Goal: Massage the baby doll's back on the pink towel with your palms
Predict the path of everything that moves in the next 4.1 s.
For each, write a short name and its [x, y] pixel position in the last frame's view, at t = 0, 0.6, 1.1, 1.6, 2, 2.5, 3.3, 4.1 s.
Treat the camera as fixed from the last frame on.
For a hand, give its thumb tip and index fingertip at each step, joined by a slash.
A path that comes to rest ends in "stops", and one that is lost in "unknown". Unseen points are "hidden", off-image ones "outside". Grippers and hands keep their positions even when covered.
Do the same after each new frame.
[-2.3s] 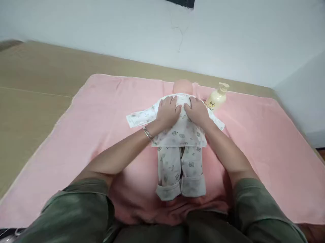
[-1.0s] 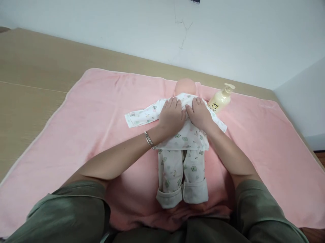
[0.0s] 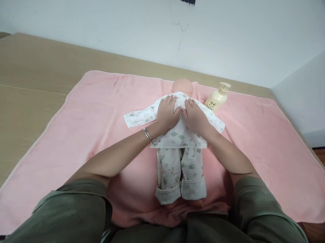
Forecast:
left hand: [178, 107]/[176, 98] [173, 107]/[172, 96] [173, 107]/[173, 97] [172, 107]/[174, 98] [174, 110]/[177, 101] [175, 111]/[178, 102] [176, 109]/[179, 101] [206, 70]/[218, 82]
right hand: [182, 109]/[185, 101] [179, 110]/[180, 98] [181, 108]/[178, 95] [179, 106]/[179, 94] [179, 111]/[177, 101] [179, 112]/[177, 102] [180, 110]/[179, 101] [213, 91]/[218, 78]

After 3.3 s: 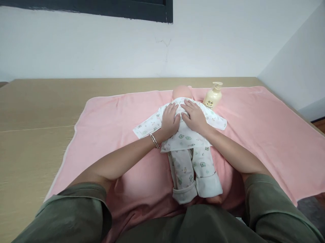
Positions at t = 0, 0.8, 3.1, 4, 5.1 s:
left hand: [178, 114]/[179, 106] [197, 74]/[209, 81] [203, 116]/[202, 96] [175, 111]/[179, 100] [178, 107]/[179, 102]
right hand: [182, 113]/[179, 106] [208, 90]/[209, 78] [185, 128]/[182, 107] [184, 115]/[175, 110] [185, 109]/[185, 100]

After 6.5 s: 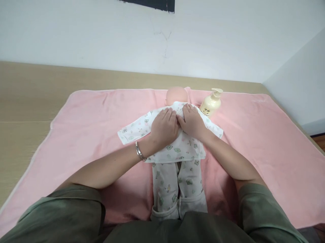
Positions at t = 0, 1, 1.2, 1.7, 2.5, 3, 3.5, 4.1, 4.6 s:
left hand: [176, 120]/[176, 112] [175, 116]/[172, 106] [175, 116]/[173, 107] [176, 118]/[176, 109] [177, 120]/[177, 113] [177, 119]/[176, 115] [176, 117]/[173, 107] [174, 115]/[174, 107] [165, 116]/[168, 104]
right hand: [179, 115]/[183, 105] [179, 118]/[179, 108] [180, 116]/[180, 106] [179, 117]/[179, 106] [181, 115]/[181, 108] [181, 115]/[182, 106] [180, 118]/[180, 109] [177, 116]/[179, 106] [176, 122]/[172, 111]

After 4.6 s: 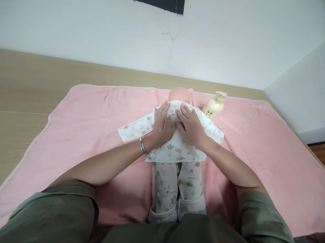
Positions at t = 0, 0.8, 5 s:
left hand: [168, 116]/[171, 104] [175, 115]/[177, 106] [171, 107]/[177, 100]
right hand: [179, 123]/[175, 111] [176, 127]/[173, 114] [182, 123]/[176, 97]

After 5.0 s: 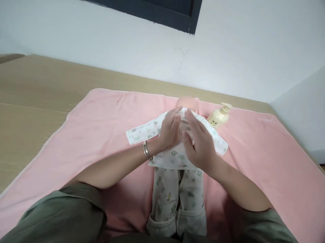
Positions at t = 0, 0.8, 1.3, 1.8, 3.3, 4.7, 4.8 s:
left hand: [178, 115]/[184, 108] [174, 122]/[179, 116] [178, 120]/[181, 116] [179, 121]/[181, 114] [183, 126]/[181, 117] [180, 123]/[180, 114] [179, 123]/[181, 115]
right hand: [187, 130]/[184, 106] [181, 131]/[176, 120] [182, 128]/[177, 119] [185, 127]/[189, 119] [187, 124]/[190, 118] [185, 125]/[185, 116] [186, 122]/[189, 112]

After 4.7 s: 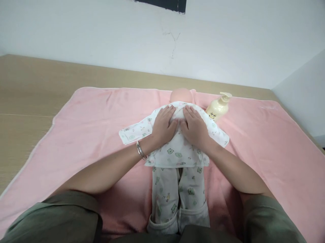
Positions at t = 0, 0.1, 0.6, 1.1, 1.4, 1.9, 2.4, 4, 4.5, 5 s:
left hand: [176, 118]/[176, 109] [175, 118]/[177, 109] [172, 119]/[176, 111] [171, 119]/[175, 111] [172, 119]/[176, 111] [190, 108]/[193, 99] [204, 84]/[215, 87] unknown
right hand: [181, 121]/[181, 110] [183, 117]/[185, 106] [178, 125]/[176, 113] [180, 124]/[177, 109] [179, 124]/[177, 112] [186, 132]/[188, 116] [216, 100]/[219, 89] [129, 232]/[134, 159] unknown

